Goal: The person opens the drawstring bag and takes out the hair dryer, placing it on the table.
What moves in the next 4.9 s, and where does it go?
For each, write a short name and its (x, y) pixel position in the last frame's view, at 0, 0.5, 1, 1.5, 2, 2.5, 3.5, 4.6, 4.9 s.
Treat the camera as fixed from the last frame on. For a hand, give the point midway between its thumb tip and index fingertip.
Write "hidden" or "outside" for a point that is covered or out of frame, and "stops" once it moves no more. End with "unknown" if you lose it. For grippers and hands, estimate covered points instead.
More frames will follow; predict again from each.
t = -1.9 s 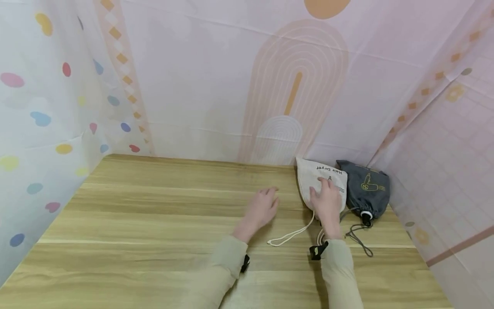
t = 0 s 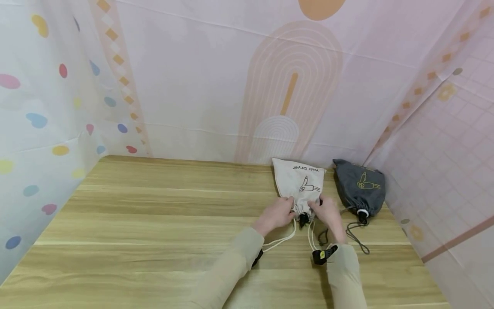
beige drawstring bag: (299, 185) (280, 185) (266, 186) (257, 186) (245, 184) (232, 184) stops
left hand: (283, 210) (268, 212) (256, 216) (247, 216) (233, 217) (220, 218) (220, 216) (209, 214) (212, 214)
right hand: (302, 203) (283, 202) (270, 201) (261, 200) (249, 200) (236, 200) (234, 214) (244, 214) (234, 212)

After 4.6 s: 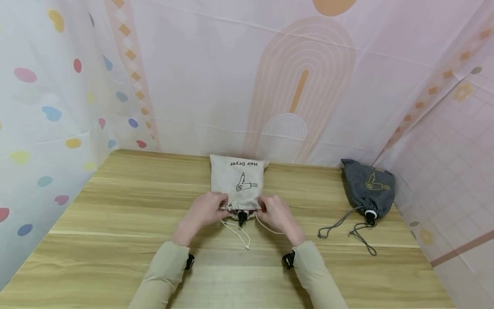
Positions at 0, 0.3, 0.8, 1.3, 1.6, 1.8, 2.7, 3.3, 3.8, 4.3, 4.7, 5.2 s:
left hand: (215, 210) (219, 210) (215, 210) (208, 208) (205, 207) (203, 207) (208, 216) (222, 210) (230, 203) (227, 205) (217, 207) (218, 213)
right hand: (250, 211) (240, 209) (246, 208) (251, 209) (254, 210) (255, 210) (252, 210) (254, 191) (249, 187) (250, 191) (253, 194) (264, 183)

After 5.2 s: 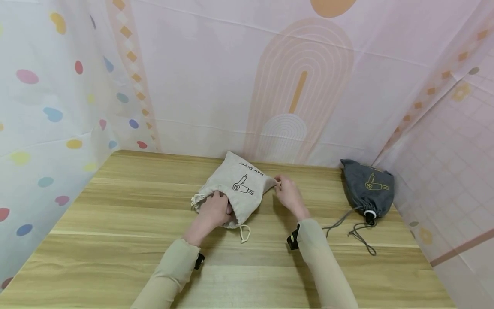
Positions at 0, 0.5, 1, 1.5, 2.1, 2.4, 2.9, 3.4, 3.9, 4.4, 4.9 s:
beige drawstring bag: (235, 186) (235, 190) (236, 192) (236, 192) (240, 194) (242, 195) (243, 196) (250, 206) (251, 211) (254, 210) (256, 209)
left hand: (218, 213) (209, 209) (208, 208) (202, 209) (201, 203) (198, 204) (200, 207) (203, 209) (203, 210) (203, 212) (197, 212)
right hand: (263, 183) (260, 191) (267, 195) (267, 195) (271, 198) (276, 201) (279, 195) (269, 188) (269, 189) (277, 190) (281, 188)

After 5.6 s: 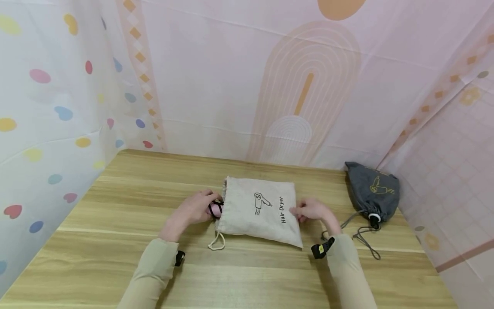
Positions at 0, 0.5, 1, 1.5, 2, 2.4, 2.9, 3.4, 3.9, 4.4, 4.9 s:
pink hair dryer: (218, 209) (219, 209) (222, 212) (220, 212) (221, 212) (221, 213) (216, 212) (214, 213) (210, 215) (204, 216) (200, 218)
left hand: (205, 207) (205, 208) (199, 208) (199, 207) (201, 208) (201, 208) (190, 209) (187, 211) (182, 210) (175, 210) (166, 213)
right hand: (282, 211) (282, 218) (285, 216) (285, 209) (269, 218) (268, 223) (268, 223) (268, 223) (268, 223) (269, 223) (272, 222)

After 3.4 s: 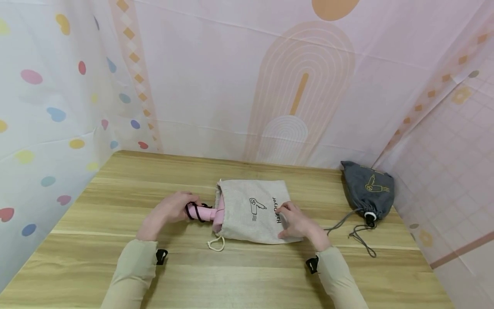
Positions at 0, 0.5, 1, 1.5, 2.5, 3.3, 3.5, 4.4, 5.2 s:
beige drawstring bag: (255, 211) (255, 212) (255, 213) (257, 212) (257, 209) (256, 207) (256, 207) (236, 207) (228, 208)
pink hair dryer: (211, 214) (206, 215) (201, 217) (196, 219) (191, 212) (189, 195) (186, 188) (170, 177) (168, 178)
left hand: (184, 212) (178, 211) (171, 211) (163, 214) (154, 209) (157, 205) (157, 201) (152, 196) (152, 194)
right hand: (265, 223) (265, 223) (266, 223) (269, 221) (247, 220) (245, 217) (242, 219) (232, 220) unknown

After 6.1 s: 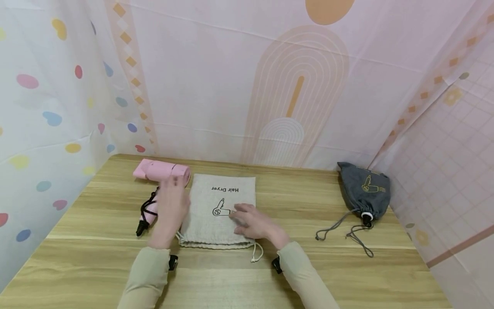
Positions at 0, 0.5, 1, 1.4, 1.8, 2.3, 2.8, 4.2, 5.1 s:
dark gray drawstring bag: (366, 189) (366, 189) (366, 189) (366, 189) (365, 186) (365, 186) (357, 186) (310, 190) (285, 190)
left hand: (175, 184) (217, 218) unknown
right hand: (221, 222) (228, 222) (255, 208) (314, 188) (348, 196) (344, 203) (338, 204) (295, 210) (271, 212)

